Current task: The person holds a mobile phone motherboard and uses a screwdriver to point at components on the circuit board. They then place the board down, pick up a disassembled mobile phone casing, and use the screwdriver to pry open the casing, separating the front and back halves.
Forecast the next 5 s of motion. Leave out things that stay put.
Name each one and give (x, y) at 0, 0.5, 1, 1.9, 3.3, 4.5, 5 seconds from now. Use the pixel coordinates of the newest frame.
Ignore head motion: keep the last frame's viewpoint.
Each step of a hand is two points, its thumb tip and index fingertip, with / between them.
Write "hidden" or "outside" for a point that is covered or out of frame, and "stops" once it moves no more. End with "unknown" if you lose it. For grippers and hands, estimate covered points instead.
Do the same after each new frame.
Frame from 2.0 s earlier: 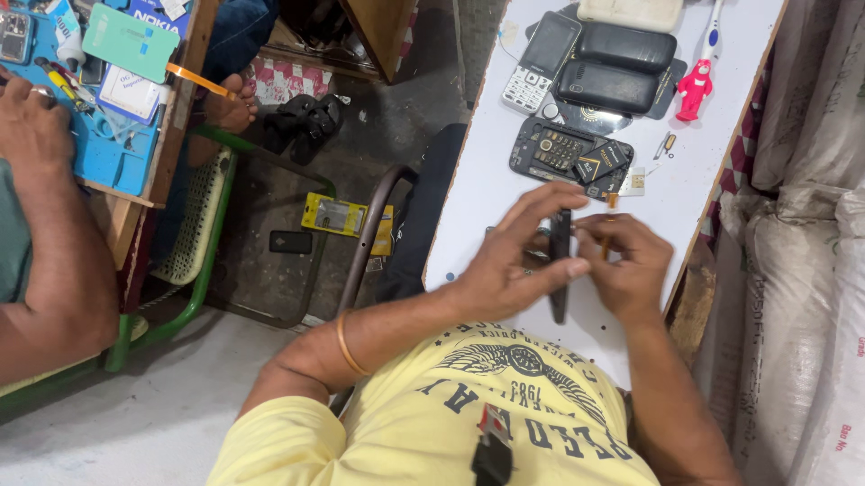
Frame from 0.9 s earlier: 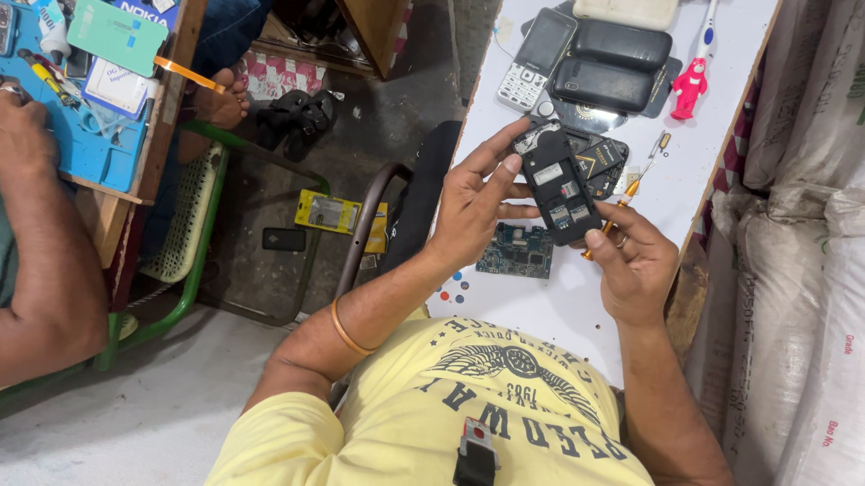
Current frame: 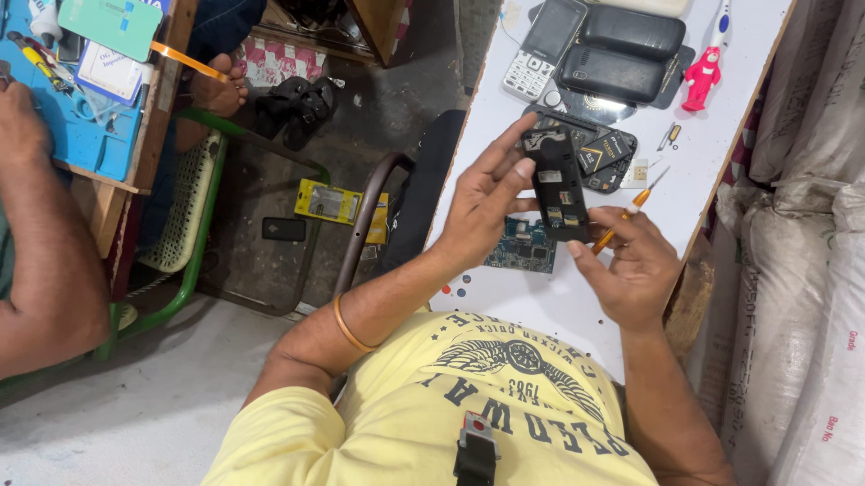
black keypad phone body: (557, 184) (548, 207) (560, 230) (558, 238) (543, 237) (547, 253) (538, 270)
black phone front cover with white keypad: hidden hidden hidden (569, 242) (552, 244) (557, 255) (547, 272)
orange precision screwdriver: (627, 213) (617, 230) (640, 226) (640, 226) (610, 220) (589, 217) (579, 225)
left hand: (535, 172)/(534, 114) (552, 214)/(553, 125) (566, 247)/(583, 163) (567, 280)/(591, 190) (554, 275)/(572, 190) (553, 287)/(561, 194) (544, 306)/(557, 241)
right hand: (575, 244)/(595, 210) (573, 259)/(583, 235) (596, 244)/(602, 229) (595, 253)/(608, 229) (568, 258)/(584, 218) (560, 264)/(571, 201) (558, 262)/(556, 231)

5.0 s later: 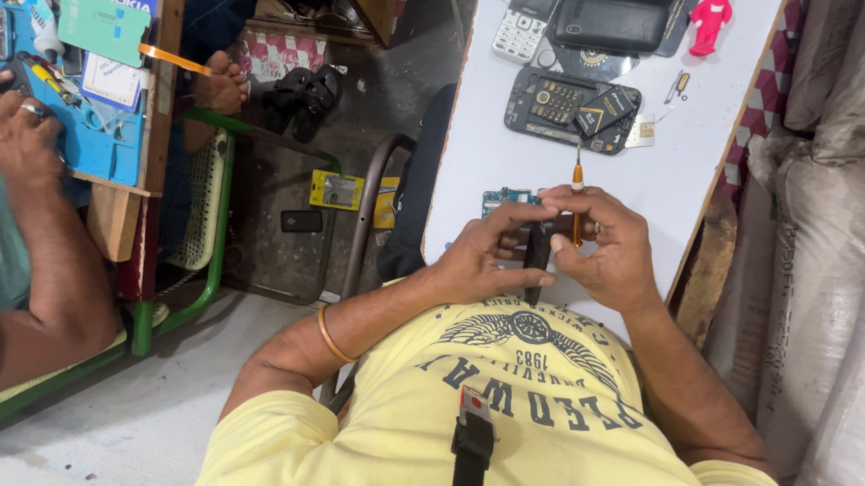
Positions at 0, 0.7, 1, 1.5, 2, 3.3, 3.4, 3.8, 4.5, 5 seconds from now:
black keypad phone body: (537, 248) (536, 253) (535, 255) (537, 256) (529, 251) (508, 184) (507, 179) (527, 181) (540, 191) (534, 196)
black phone front cover with white keypad: (543, 250) (544, 255) (542, 257) (545, 257) (553, 255) (586, 214) stops
orange precision screwdriver: (577, 197) (577, 199) (575, 204) (572, 202) (575, 199) (630, 186) (614, 193) (578, 192) (584, 198) (579, 200)
left hand: (545, 285)/(553, 216) (546, 287)/(550, 220) (543, 286)/(546, 225) (541, 281)/(543, 227) (537, 262)/(538, 199) (488, 144)/(510, 108) (482, 138)/(508, 104) (526, 158)/(531, 106) (544, 179)/(548, 132) (531, 167)/(537, 127)
right hand: (557, 238)/(553, 206) (557, 246)/(552, 209) (555, 248)/(549, 211) (556, 244)/(546, 212) (573, 224)/(551, 197) (593, 195)/(596, 179) (578, 203)/(580, 189) (540, 226)/(550, 198) (553, 230)/(560, 204) (553, 231)/(552, 215)

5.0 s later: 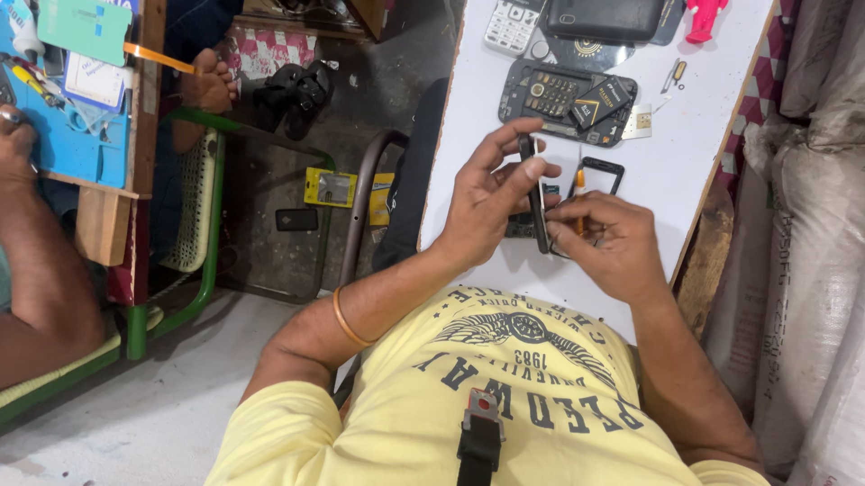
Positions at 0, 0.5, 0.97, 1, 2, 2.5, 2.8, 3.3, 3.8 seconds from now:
black keypad phone body: (534, 193) (564, 208) (542, 205) (541, 205) (542, 228) (551, 209) (558, 188) (558, 199) (546, 193)
orange precision screwdriver: (580, 196) (606, 172) (620, 182) (619, 181) (656, 223) (669, 179) (677, 165) (680, 157) (662, 175)
left hand: (531, 163)/(537, 122) (569, 225)/(585, 159) (529, 160)/(572, 145) (531, 164)/(573, 146) (558, 223)/(583, 185) (571, 210)/(595, 172) (577, 184)/(603, 142) (578, 203)/(604, 151) (561, 190)/(590, 143)
right hand: (554, 228)/(553, 212) (578, 226)/(581, 171) (574, 206)/(591, 172) (578, 206)/(591, 173) (651, 224)/(633, 202) (662, 179)/(638, 183) (677, 166)/(652, 164) (693, 149)/(653, 162) (670, 174)/(637, 170)

